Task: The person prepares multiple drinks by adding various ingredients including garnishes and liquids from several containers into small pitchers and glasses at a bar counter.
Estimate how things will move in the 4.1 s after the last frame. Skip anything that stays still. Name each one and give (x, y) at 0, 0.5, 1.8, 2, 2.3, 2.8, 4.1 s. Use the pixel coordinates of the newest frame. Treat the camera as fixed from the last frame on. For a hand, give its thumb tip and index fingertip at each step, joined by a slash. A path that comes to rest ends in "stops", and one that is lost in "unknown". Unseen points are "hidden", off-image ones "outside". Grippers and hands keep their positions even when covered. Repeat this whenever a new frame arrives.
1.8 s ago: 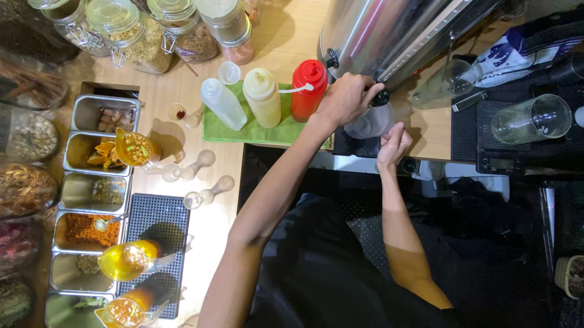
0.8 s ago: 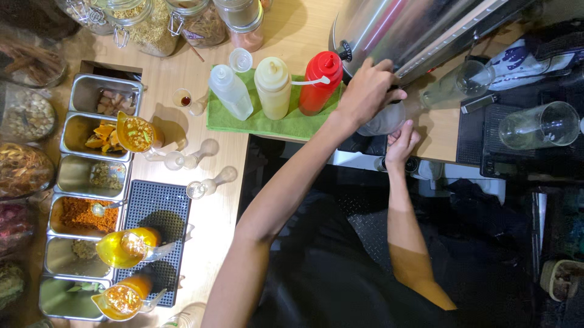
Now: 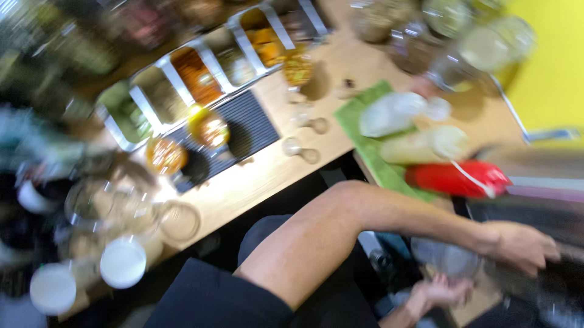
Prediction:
translucent plastic measuring jug: (445, 255) (359, 207) (183, 126) (183, 126) (173, 132) (155, 144) (449, 262)
left hand: (533, 276)/(535, 271) (253, 213)/(248, 217) (203, 195)/(206, 197) (203, 195)/(206, 197) (202, 194)/(206, 197) (204, 194)/(206, 197) (486, 254)/(511, 258)
right hand: (475, 263)/(456, 254) (391, 194)/(380, 212) (162, 102)/(196, 104) (159, 105)/(192, 106) (147, 120)/(170, 114) (127, 132)/(157, 124) (467, 289)/(444, 286)

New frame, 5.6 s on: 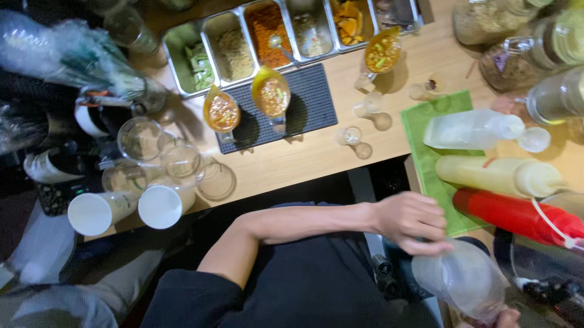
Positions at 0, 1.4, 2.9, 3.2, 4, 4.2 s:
translucent plastic measuring jug: (459, 278) (317, 73) (491, 246) stops
clear plastic cup: (185, 165) (185, 165) hidden hidden (227, 148) (260, 151)
left hand: (445, 246)/(425, 238) (260, 190)/(253, 199) (220, 125)/(202, 113) (224, 120)/(181, 91) (244, 167)/(234, 118) (263, 180)/(277, 142)
right hand: (489, 296)/(468, 301) (339, 40)/(354, 64) (434, 240)/(441, 238) (354, 210)/(353, 205) (313, 178)/(313, 172) (327, 174)/(327, 169)

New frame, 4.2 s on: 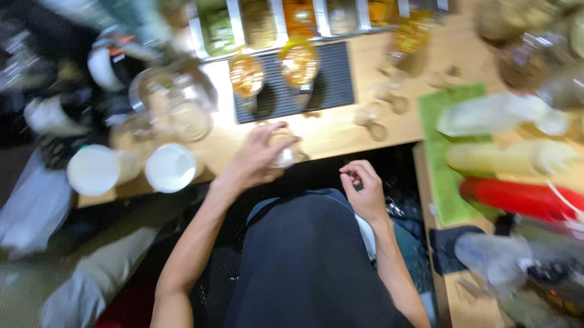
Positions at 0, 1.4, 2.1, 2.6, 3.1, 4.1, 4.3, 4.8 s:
clear plastic cup: (281, 149) (284, 134) stops
small clear measuring glass: (371, 112) (319, 143) (270, 114) (268, 114) (265, 114) (267, 132) (269, 144) (262, 119)
translucent white squeeze bottle: (493, 114) (408, 50) (246, 62) (243, 72) (249, 71) outside (477, 20) (508, 97)
left hand: (279, 178)/(299, 141) (312, 162)/(304, 140) (273, 136)/(253, 123) (273, 133)/(253, 117) (271, 132)/(253, 113) (257, 147)/(251, 128) (250, 152)/(255, 137) (266, 138)/(271, 128)
right hand: (343, 175)/(344, 171) (431, 73)/(471, 19) (279, 35)/(246, 37) (277, 22)/(253, 28) (278, 12)/(245, 19) (393, 10)/outside (455, 49)/(536, 13) (495, 83)/(550, 109)

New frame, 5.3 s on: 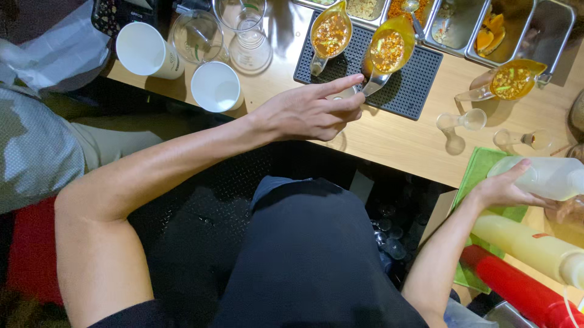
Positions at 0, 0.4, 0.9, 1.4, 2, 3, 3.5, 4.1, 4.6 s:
small clear measuring glass: (345, 94) (326, 88) hidden hidden (327, 116) (496, 153) (514, 144) stops
small clear measuring glass: (469, 119) (469, 119) (469, 119) (469, 119) (469, 119) (539, 176) (477, 219) (393, 201) (327, 128)
translucent white squeeze bottle: (543, 178) (543, 166) (542, 179) (542, 183) (553, 190) (538, 186) stops
pale yellow squeeze bottle: (529, 248) (529, 248) (529, 248) (529, 248) (529, 248) (529, 248) (529, 248) (545, 249) (424, 147)
left hand: (333, 104)/(334, 104) (325, 105)/(330, 99) (321, 102)/(326, 96) (306, 100)/(317, 89) (306, 114)/(302, 120) (460, 152)/(469, 139) (450, 218)/(462, 211) (379, 204)/(390, 192) (317, 137)/(326, 111)
right hand: (532, 160)/(567, 205) (523, 154)/(575, 191) (540, 163)/(569, 190) (541, 167)/(566, 191) (529, 174)/(554, 199) (491, 161)/(500, 162) (434, 219)/(450, 215) (533, 235)/outside (409, 178)/(407, 120)

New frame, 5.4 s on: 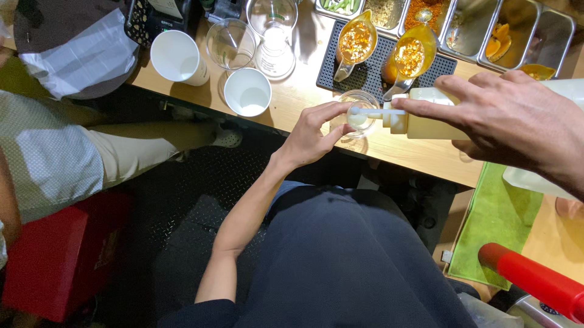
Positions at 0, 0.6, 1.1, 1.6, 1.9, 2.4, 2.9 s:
small clear measuring glass: (360, 117) (360, 114) (354, 111) (341, 108) (346, 113) (385, 126) (424, 144)
pale yellow squeeze bottle: (438, 114) (441, 110) (428, 111) (463, 114) (518, 136) (551, 256) (539, 232)
left hand: (351, 129)/(358, 105) (350, 126)/(357, 101) (347, 123)/(353, 99) (330, 113)/(339, 93) (340, 111)/(348, 109) (386, 137)/(399, 113) (436, 151)/(446, 136)
right hand: (458, 140)/(402, 99) (465, 141)/(408, 98) (437, 147)/(405, 89) (435, 145)/(475, 89) (477, 166)/(547, 125) outside (521, 209)/(550, 251)

